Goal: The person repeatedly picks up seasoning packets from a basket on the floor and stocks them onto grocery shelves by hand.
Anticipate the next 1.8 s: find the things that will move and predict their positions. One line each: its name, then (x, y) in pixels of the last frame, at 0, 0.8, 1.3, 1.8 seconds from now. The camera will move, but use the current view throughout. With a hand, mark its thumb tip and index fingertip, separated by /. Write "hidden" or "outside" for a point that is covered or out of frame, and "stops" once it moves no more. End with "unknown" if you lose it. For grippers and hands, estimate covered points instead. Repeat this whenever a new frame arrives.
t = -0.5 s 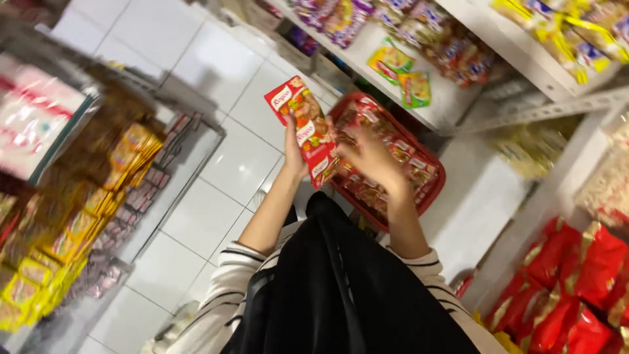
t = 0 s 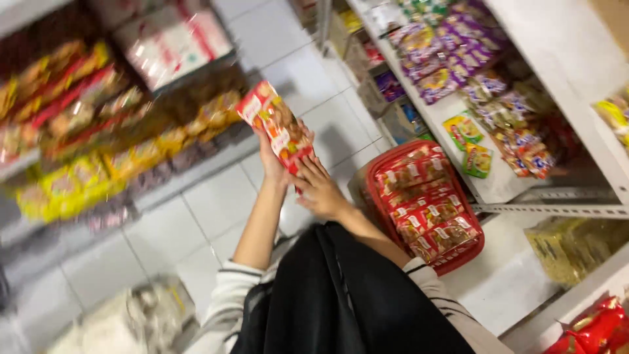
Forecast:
strip of red Royco seasoning packets: (278, 131) (113, 238) (45, 225) outside
left hand: (254, 127)/(290, 114) (75, 248)/(94, 206) (6, 247)/(14, 214) outside
right hand: (300, 192)/(293, 169) (171, 238)/(154, 228) (107, 197)/(105, 195) outside

